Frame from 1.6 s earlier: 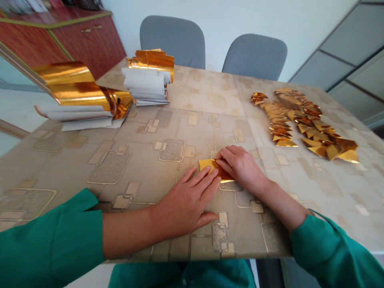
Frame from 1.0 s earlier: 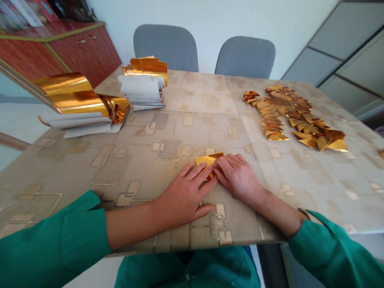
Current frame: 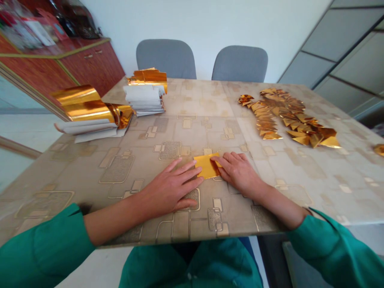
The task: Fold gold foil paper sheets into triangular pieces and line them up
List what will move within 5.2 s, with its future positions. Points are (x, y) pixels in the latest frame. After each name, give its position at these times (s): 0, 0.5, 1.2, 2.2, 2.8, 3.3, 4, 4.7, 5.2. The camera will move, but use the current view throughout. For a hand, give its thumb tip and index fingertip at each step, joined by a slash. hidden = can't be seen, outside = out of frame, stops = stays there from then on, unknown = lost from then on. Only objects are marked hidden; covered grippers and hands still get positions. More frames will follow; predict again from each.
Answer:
left hand: (197, 204)/(203, 180) (199, 203)/(205, 180) (207, 174)/(204, 172) (202, 168)/(200, 165) (204, 167)/(202, 169) (204, 177)/(206, 174) (191, 180)/(198, 176) (201, 172)/(196, 169) (200, 173)/(196, 168)
right hand: (218, 167)/(213, 161) (222, 164)/(214, 158) (212, 180)/(212, 170) (212, 164)/(214, 166) (211, 164)/(216, 164) (211, 165)/(212, 167) (216, 165)/(213, 166) (218, 167)/(212, 165) (210, 164)/(213, 166)

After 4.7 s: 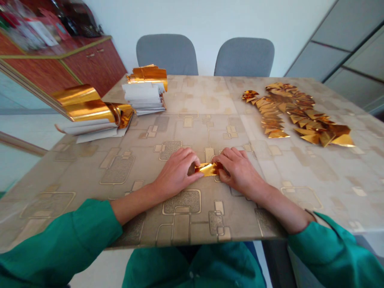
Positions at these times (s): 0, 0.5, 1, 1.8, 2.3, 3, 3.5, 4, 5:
left hand: (202, 172)/(197, 169) (201, 173)/(197, 169) (200, 172)/(195, 167) (211, 208)/(213, 173) (210, 208)/(213, 176) (196, 194)/(201, 177) (204, 174)/(198, 167) (205, 175)/(197, 166) (203, 172)/(198, 169)
right hand: (220, 167)/(214, 165) (211, 164)/(214, 166) (211, 165)/(214, 167) (211, 163)/(214, 167) (213, 164)/(211, 162) (220, 165)/(212, 161) (218, 164)/(213, 164) (213, 164)/(208, 164) (204, 167)/(211, 168)

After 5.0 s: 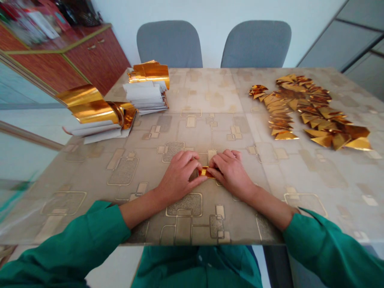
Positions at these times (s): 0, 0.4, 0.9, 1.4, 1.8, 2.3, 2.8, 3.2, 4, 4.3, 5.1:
left hand: (206, 176)/(200, 172) (210, 205)/(211, 181) (212, 209)/(212, 183) (209, 209)/(210, 182) (206, 207)/(207, 183) (200, 203)/(204, 183) (194, 194)/(203, 182) (208, 177)/(207, 168) (206, 174)/(205, 168) (205, 176)/(201, 177) (200, 184)/(196, 187)
right hand: (207, 169)/(213, 170) (207, 168)/(213, 171) (213, 166)/(218, 162) (215, 176)/(217, 167) (219, 175)/(221, 167) (222, 173)/(221, 166) (225, 171)/(221, 166) (224, 171)/(219, 167) (220, 172)/(220, 169) (222, 174)/(218, 169) (219, 179)/(220, 183)

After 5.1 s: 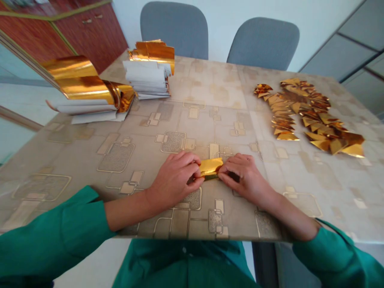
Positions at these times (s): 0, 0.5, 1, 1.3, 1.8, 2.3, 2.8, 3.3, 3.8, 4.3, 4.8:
small gold foil paper sheet with white back: (210, 167) (209, 168) (214, 167) (211, 168) (208, 169) (209, 170) (212, 156) (213, 162) (212, 164) stops
left hand: (199, 177)/(195, 179) (199, 175)/(195, 178) (208, 180)/(212, 177) (204, 186)/(210, 180) (193, 188)/(203, 182) (193, 190)/(197, 184) (205, 174)/(208, 165) (205, 171)/(204, 172) (207, 173)/(201, 174) (203, 171)/(196, 166) (209, 177)/(209, 171)
right hand: (219, 174)/(221, 178) (219, 170)/(223, 177) (218, 171)/(225, 172) (226, 167)/(231, 172) (221, 185)/(217, 178) (230, 185)/(223, 179) (219, 158)/(217, 160) (221, 161)/(222, 162) (222, 166)/(224, 166) (216, 170)/(217, 171) (212, 172)/(217, 175)

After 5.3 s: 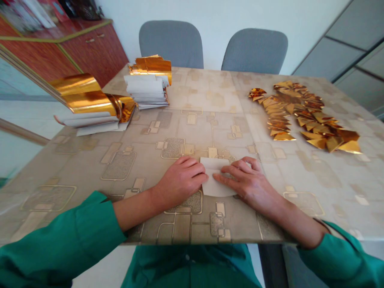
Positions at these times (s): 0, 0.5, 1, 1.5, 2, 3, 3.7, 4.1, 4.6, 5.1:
left hand: (205, 179)/(205, 181) (204, 180)/(204, 180) (204, 173)/(208, 170) (206, 177)/(210, 176) (205, 182)/(210, 177) (206, 180)/(200, 178) (207, 168)/(213, 152) (209, 170)/(206, 169) (206, 181)/(206, 175) (204, 175)/(207, 175)
right hand: (225, 183)/(215, 177) (238, 182)/(226, 177) (227, 180)/(216, 169) (222, 178)/(219, 179) (230, 184)/(218, 175) (219, 173)/(220, 159) (217, 163)/(214, 158) (215, 163)/(220, 169) (224, 174)/(218, 170) (227, 175)/(218, 169)

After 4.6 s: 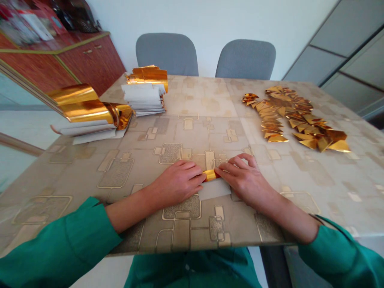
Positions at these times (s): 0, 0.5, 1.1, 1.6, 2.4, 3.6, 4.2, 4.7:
small gold foil paper sheet with white back: (212, 182) (212, 182) (213, 181) (213, 174) stops
left hand: (204, 185)/(204, 179) (202, 179)/(205, 178) (199, 180)/(211, 178) (198, 183)/(205, 181) (208, 179)/(207, 182) (197, 190)/(205, 190) (207, 178)/(207, 180) (208, 177)/(202, 179)
right hand: (222, 177)/(215, 173) (225, 178)/(216, 172) (222, 175)/(214, 169) (218, 164)/(208, 158) (215, 190)/(214, 187) (214, 184)/(215, 185) (214, 187)/(216, 186) (212, 192)/(214, 185)

